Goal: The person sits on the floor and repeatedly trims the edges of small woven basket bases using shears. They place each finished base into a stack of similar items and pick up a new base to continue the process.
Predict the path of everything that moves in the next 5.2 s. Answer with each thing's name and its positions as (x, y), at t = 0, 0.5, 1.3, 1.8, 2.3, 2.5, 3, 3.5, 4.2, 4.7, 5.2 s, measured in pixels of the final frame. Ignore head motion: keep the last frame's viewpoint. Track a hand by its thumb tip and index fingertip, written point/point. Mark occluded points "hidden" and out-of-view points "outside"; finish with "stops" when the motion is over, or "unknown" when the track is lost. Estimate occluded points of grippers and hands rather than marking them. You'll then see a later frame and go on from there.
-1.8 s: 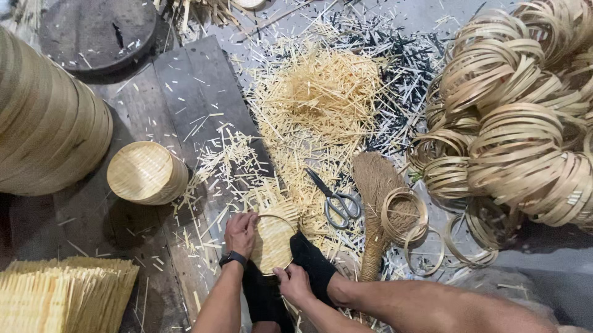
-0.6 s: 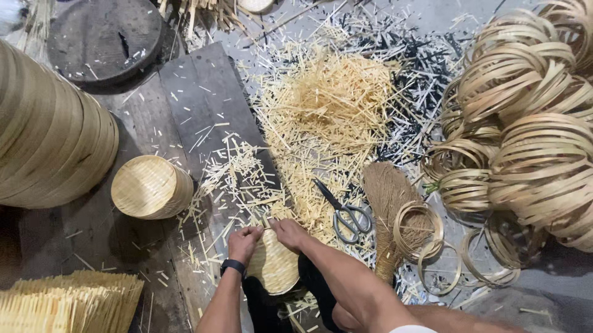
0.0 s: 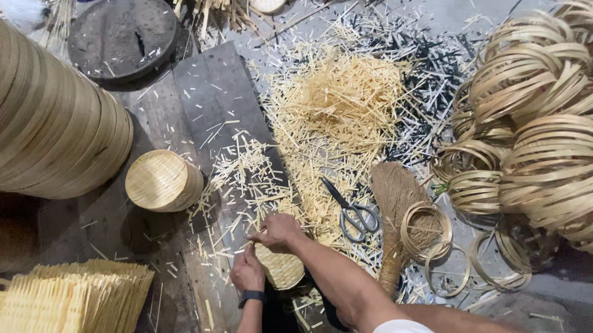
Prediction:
large metal shears: (350, 211) (350, 211) (350, 211) (350, 211) (341, 225) (345, 232) (316, 243) (322, 242) (348, 234) (350, 257) (323, 241)
round wooden mold with block handle: hidden hidden (282, 274) (262, 253) (280, 248) (270, 241) (265, 246) (270, 246) (283, 238) (283, 238) (274, 248)
round woven basket base with rim: (280, 261) (281, 267) (282, 276) (263, 253) (278, 246) (270, 240) (263, 244) (269, 244) (283, 235) (283, 235) (272, 242)
left hand: (249, 247)/(249, 252) (249, 246)/(251, 255) (261, 293)/(259, 283) (223, 295)/(220, 290) (303, 269)/(269, 246) (291, 274)/(260, 241) (298, 271)/(269, 248) (296, 280)/(280, 246) (340, 240)/(330, 224) (289, 216)/(261, 201) (293, 275)/(259, 252)
right hand: (247, 240)/(266, 236) (256, 233)/(267, 227) (303, 262)/(303, 239) (275, 275)/(259, 253) (352, 247)/(359, 229) (356, 260)/(357, 244) (323, 250)/(333, 233) (329, 246)/(337, 236) (363, 254)/(342, 268) (353, 270)/(362, 263) (325, 249)/(339, 241)

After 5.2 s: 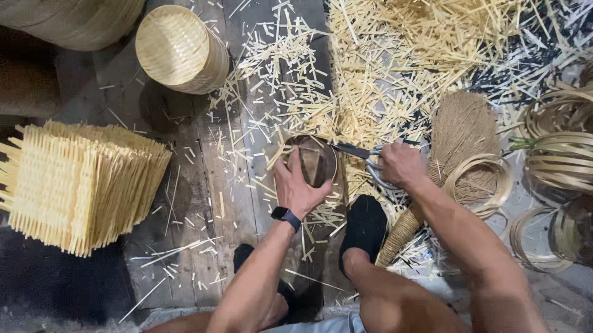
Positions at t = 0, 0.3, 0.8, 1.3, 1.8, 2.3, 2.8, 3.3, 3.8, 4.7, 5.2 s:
large metal shears: (369, 156) (360, 155) (370, 160) (361, 160) (355, 161) (361, 158) (359, 157) (392, 141) stops
round wooden mold with block handle: (309, 163) (311, 164) (311, 170) (307, 171) (311, 171) (310, 170) (310, 173) (311, 176) (323, 181) (320, 181) (320, 177)
round woven basket base with rim: (309, 163) (311, 164) (310, 170) (306, 172) (309, 172) (307, 171) (308, 174) (310, 176) (323, 178) stops
left hand: (323, 183)/(292, 150) (318, 184)/(304, 149) (311, 188)/(312, 154) (326, 185)/(287, 155) (318, 195)/(305, 150) (325, 187)/(292, 149) (311, 196)/(314, 153) (295, 150)/(287, 139) (320, 152)/(320, 149) (292, 173)/(290, 171) (304, 193)/(307, 194)
right hand: (367, 163)/(386, 158) (367, 166)/(383, 157) (370, 163)/(388, 160) (364, 168)/(383, 154) (368, 168)/(381, 160) (368, 165)/(380, 156) (359, 165)/(378, 148) (390, 154)/(415, 140) (341, 168)/(345, 169) (347, 183)/(345, 185) (339, 190)/(336, 191)

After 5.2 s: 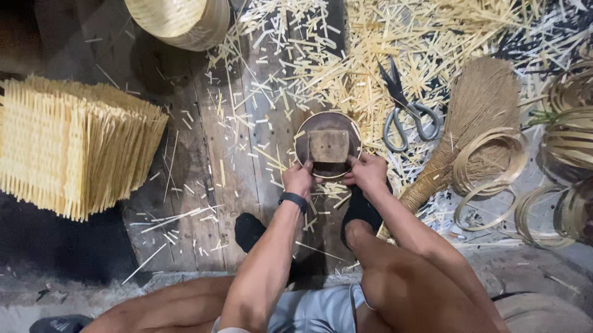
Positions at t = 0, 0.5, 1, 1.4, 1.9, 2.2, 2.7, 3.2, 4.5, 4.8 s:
round wooden mold with block handle: (328, 144) (341, 146) (358, 153) (396, 141) (390, 150) (390, 148) (362, 140) (315, 141) (318, 136) (316, 136)
round woven basket base with rim: (328, 144) (331, 139) (317, 144) (299, 138) outside outside stops
square woven bamboo mat: hidden hidden hidden hidden hidden hidden hidden (22, 150) (42, 147) (47, 141)
left hand: (310, 161)/(313, 163) (320, 146)/(315, 139) (293, 114)/(294, 123) (335, 154)/(321, 133) (198, 37)/(209, 25) (183, 32)/(188, 20) (235, 76)/(220, 47) (199, 126)/(186, 102) (49, 185)/(40, 187) (56, 182)/(54, 185)
right hand: (348, 158)/(344, 160) (335, 155)/(356, 137) (367, 153)/(375, 155) (411, 146)/(403, 139) (404, 150)/(397, 145) (403, 148)/(395, 142) (383, 145)/(371, 134) (341, 140)/(342, 149) (355, 149)/(349, 158) (350, 144)/(341, 151)

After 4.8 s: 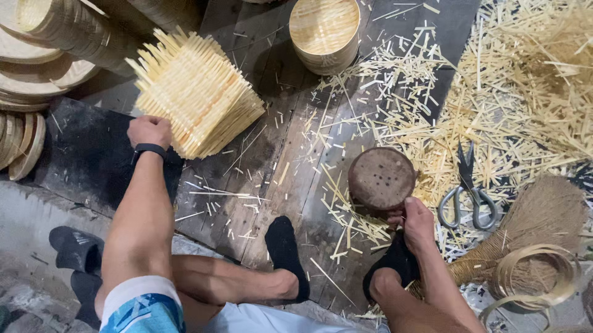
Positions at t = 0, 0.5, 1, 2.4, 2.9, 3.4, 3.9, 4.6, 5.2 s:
square woven bamboo mat: (183, 91) (259, 73) (389, 173) (397, 179) stops
thin bamboo hoop: hidden hidden hidden outside (483, 300) (415, 286) (399, 202) (391, 180) (391, 179)
left hand: (165, 122)/(161, 124) (202, 98)/(201, 94) (351, 170)/(342, 155) (467, 206)/(480, 187) (457, 218)/(449, 233) (400, 168)/(394, 211) (371, 143)/(372, 154) (362, 157)/(361, 150) (361, 166)/(358, 159)
right hand: (409, 199)/(397, 202) (435, 195)/(422, 194) (415, 192)/(421, 191) outside (505, 261)/(521, 251) (401, 229)/(403, 216) (471, 181)/(447, 197) (432, 187)/(438, 183) (426, 184)/(433, 181)

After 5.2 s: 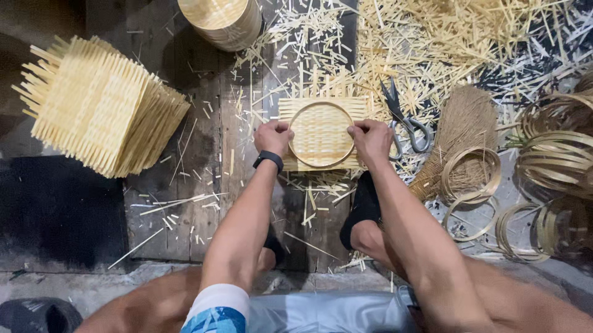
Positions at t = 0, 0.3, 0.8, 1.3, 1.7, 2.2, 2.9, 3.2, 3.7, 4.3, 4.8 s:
large metal shears: (402, 119) (402, 119) (402, 119) (402, 119) (402, 119) (402, 119) (402, 119) (402, 119) (402, 119) (410, 129) (367, 131)
round wooden mold with block handle: hidden hidden hidden hidden hidden hidden hidden hidden (334, 131) (333, 114) (329, 129)
square woven bamboo mat: (322, 133) (322, 133) (322, 133) (337, 138) (337, 134) (330, 132) (321, 130) (328, 134) (339, 130) (341, 103) (335, 119)
thin bamboo hoop: (322, 134) (323, 134) (325, 139) (335, 143) (334, 139) (329, 140) (320, 138) (326, 140) (329, 128) (333, 113) (329, 128)
left hand: (291, 132)/(286, 126) (292, 135)/(287, 130) (294, 136)/(289, 132) (331, 108)/(330, 105) (327, 107)/(327, 104) (325, 107)/(322, 107) (293, 120)/(288, 128) (300, 111)/(291, 108) (317, 156)/(331, 144) (333, 138)/(338, 109) (341, 147)/(320, 114)
right hand: (352, 127)/(356, 123) (353, 129)/(359, 124) (353, 130)/(357, 126) (327, 172)/(327, 183) (325, 169)/(325, 178) (338, 108)/(342, 107) (298, 106)/(313, 108) (339, 81)/(340, 80) (413, 152)/(419, 153) (397, 158)/(405, 152) (374, 147)/(393, 135)

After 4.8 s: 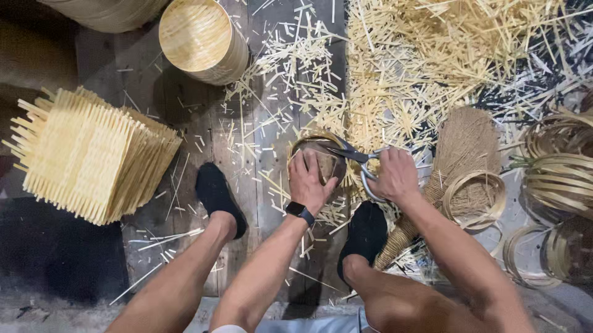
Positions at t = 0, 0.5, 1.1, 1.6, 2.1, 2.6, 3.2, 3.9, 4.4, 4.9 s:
large metal shears: (360, 161) (368, 159) (363, 158) (365, 158) (370, 159) (356, 156) (367, 159) (366, 159) (359, 159) (402, 145)
round wooden mold with block handle: (319, 163) (319, 167) (317, 166) (319, 168) (313, 165) (318, 169) (316, 168) (317, 174) stops
square woven bamboo mat: (318, 160) (319, 165) (316, 165) (319, 166) (313, 164) (318, 167) (316, 168) (317, 172) stops
thin bamboo hoop: (319, 162) (319, 166) (317, 166) (319, 167) (313, 165) (318, 168) (316, 168) (317, 173) stops
left hand: (333, 180)/(308, 148) (325, 191)/(320, 154) (329, 188)/(309, 152) (310, 190)/(322, 155) (329, 182)/(297, 147) (316, 193)/(322, 153) (314, 188)/(313, 150) (320, 194)/(335, 164) (329, 177)/(290, 141) (304, 149)/(299, 145)
right hand: (371, 175)/(390, 161) (376, 165)/(393, 158) (369, 166)/(389, 157) (377, 162)/(389, 158) (373, 167)/(389, 161) (367, 165)/(386, 155) (369, 164)/(387, 159) (375, 162)/(385, 163) (369, 168)/(387, 161) (392, 158)/(408, 148)

